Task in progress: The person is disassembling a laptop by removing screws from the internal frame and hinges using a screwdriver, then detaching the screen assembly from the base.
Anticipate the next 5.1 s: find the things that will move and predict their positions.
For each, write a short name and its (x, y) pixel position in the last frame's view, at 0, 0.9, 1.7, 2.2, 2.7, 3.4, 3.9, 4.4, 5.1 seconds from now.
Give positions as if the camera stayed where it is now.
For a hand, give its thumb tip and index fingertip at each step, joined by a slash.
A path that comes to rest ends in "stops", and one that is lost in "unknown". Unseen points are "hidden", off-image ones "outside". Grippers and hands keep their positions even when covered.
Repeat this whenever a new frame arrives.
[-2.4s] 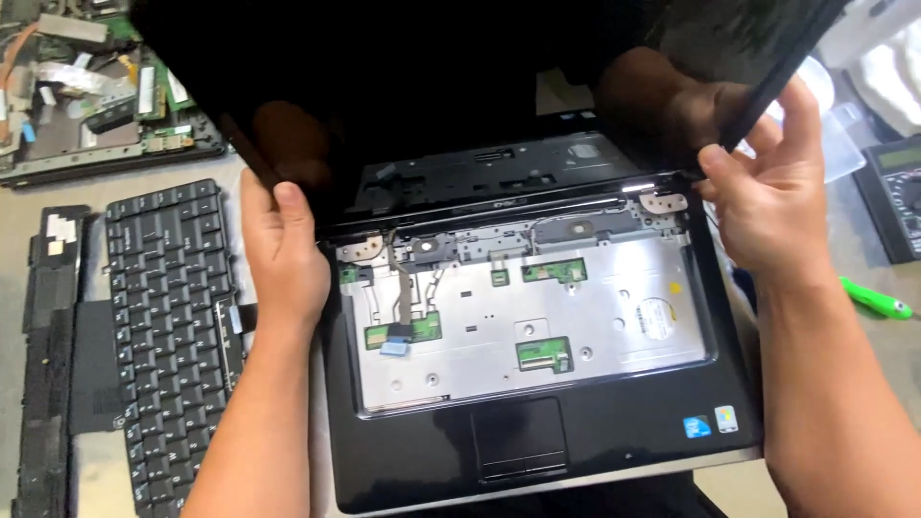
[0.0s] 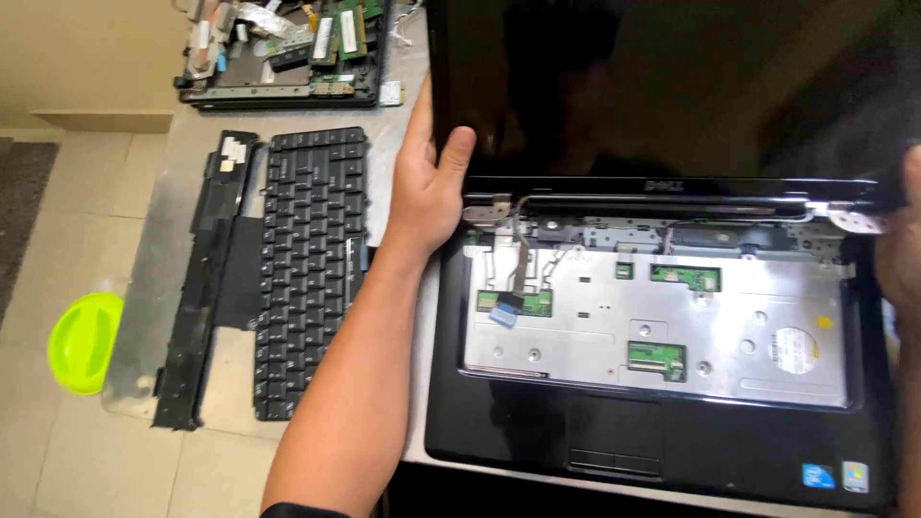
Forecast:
Dell laptop screen assembly: (669, 79) (654, 84) (645, 107) (649, 107) (646, 93) (656, 77) (650, 83) (644, 83) (669, 91)
left hand: (464, 128)/(436, 66) (448, 140)/(427, 100) (453, 148)/(457, 102) (459, 148)/(455, 103) (457, 132)/(450, 120) (469, 133)/(448, 113) (476, 136)/(450, 115) (489, 137)/(456, 114) (699, 154)/(699, 159)
right hand: (917, 153)/(873, 138) (887, 161)/(909, 104) (875, 162)/(881, 124) (868, 156)/(875, 120) (851, 151)/(866, 110) (834, 206)/(833, 122) (819, 199)/(828, 127) (812, 198)/(822, 123) outside

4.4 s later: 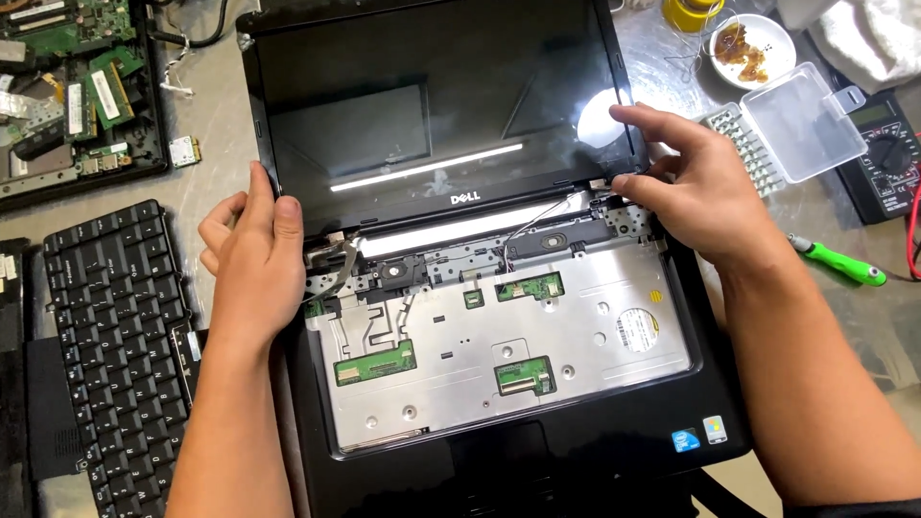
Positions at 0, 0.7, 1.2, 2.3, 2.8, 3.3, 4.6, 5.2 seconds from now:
left hand: (286, 198)/(259, 168) (491, 180)/(494, 185) (556, 192)/(552, 209) (558, 191)/(558, 208) (559, 192)/(561, 207) (579, 177)/(564, 198) (560, 184)/(554, 205) (597, 150)/(545, 193)
right hand: (617, 185)/(608, 113) (692, 133)/(709, 105) (695, 132)/(715, 103) (589, 188)/(581, 181) (616, 166)/(597, 168) (616, 162)/(601, 163) (624, 160)/(612, 148) (619, 161)/(615, 144)

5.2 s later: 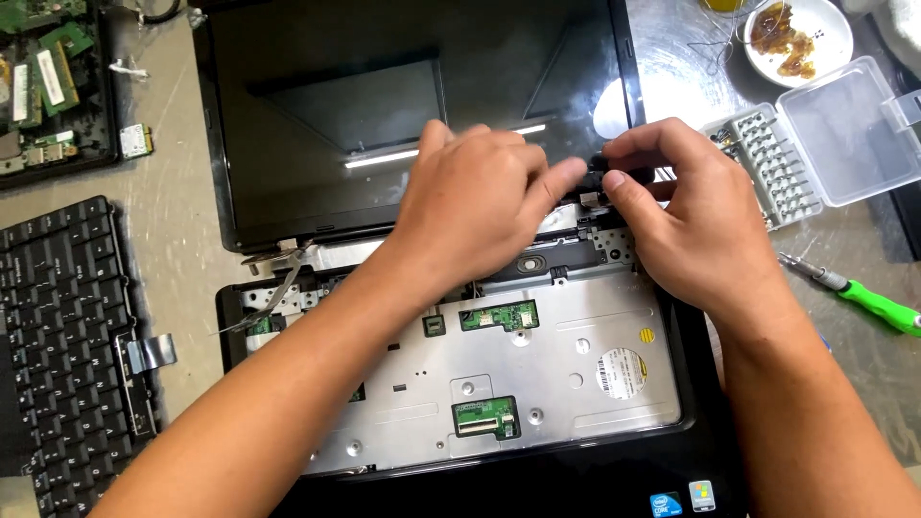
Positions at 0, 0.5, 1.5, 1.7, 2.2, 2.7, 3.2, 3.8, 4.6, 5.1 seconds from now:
black laptop base: (478, 391) (478, 391) (488, 411) (484, 408) (517, 366) (518, 365) (492, 359) (483, 364) (480, 374) (481, 372)
left hand: (582, 165)/(523, 210) (70, 345)/(245, 257) (244, 494)/(216, 405) (241, 514)/(223, 424) outside/(216, 437) (232, 498)/(223, 423) (333, 501)/(308, 420) (301, 502)/(266, 429) (245, 373)/(184, 309) (245, 318)/(233, 279)
right hand: (613, 177)/(610, 155) (601, 192)/(582, 172) (693, 204)/(716, 152) (691, 313)/(708, 247) (689, 382)/(702, 306) (680, 369)/(690, 311) (615, 434)/(623, 346) (660, 421)/(690, 330) (664, 277)/(697, 205) (677, 254)/(686, 226)

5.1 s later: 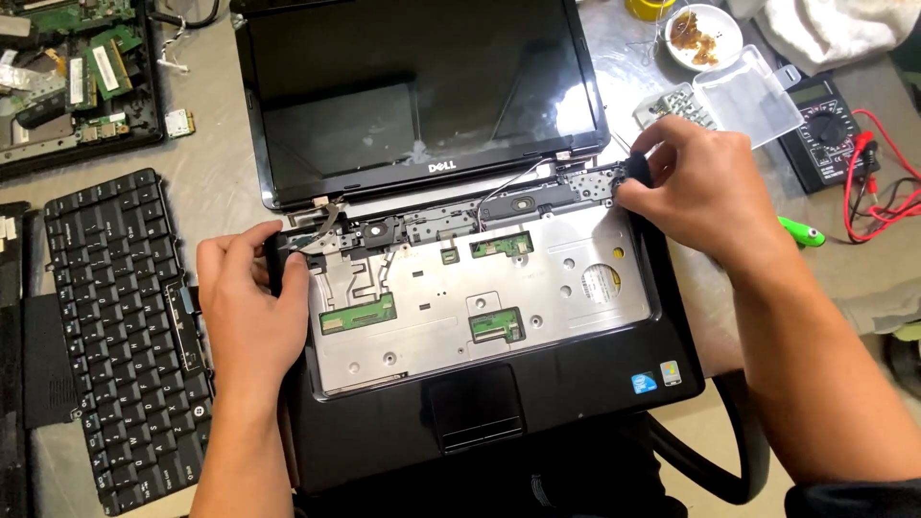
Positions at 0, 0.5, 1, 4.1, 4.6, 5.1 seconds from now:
black laptop base: (482, 317) (481, 315) (493, 310) (462, 336) (468, 329) (506, 316)
left hand: (293, 256)/(281, 226) (287, 259)/(269, 223) (285, 258)/(270, 225) (359, 494)/(281, 414) (353, 470)/(296, 418) outside/(273, 486)
right hand: (631, 190)/(635, 171) (628, 194)/(638, 146) (629, 188)/(636, 153) unknown

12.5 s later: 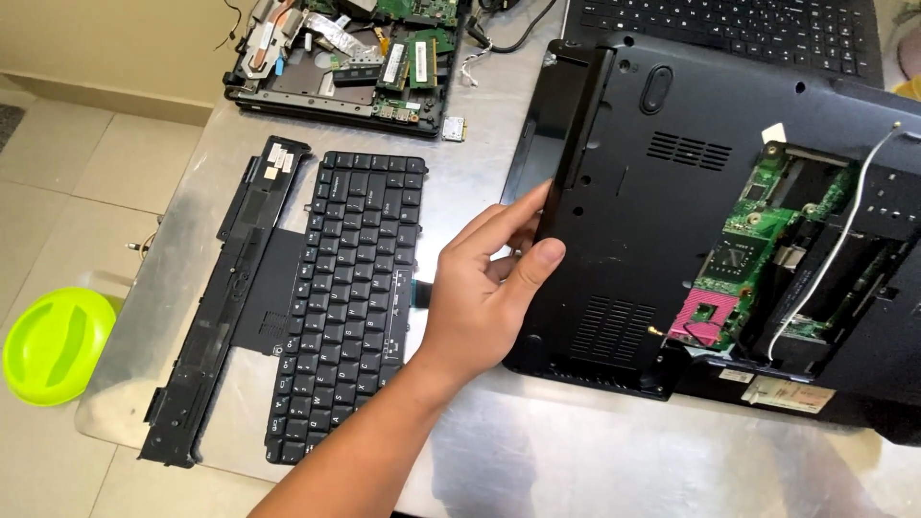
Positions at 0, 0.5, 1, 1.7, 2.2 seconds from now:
black laptop base: (770, 237) (791, 262) (795, 275) (749, 272) (775, 281)
left hand: (555, 246)/(548, 187) (544, 255)/(552, 196) (548, 274)/(529, 206) (560, 281)/(528, 213) (548, 271)/(527, 205)

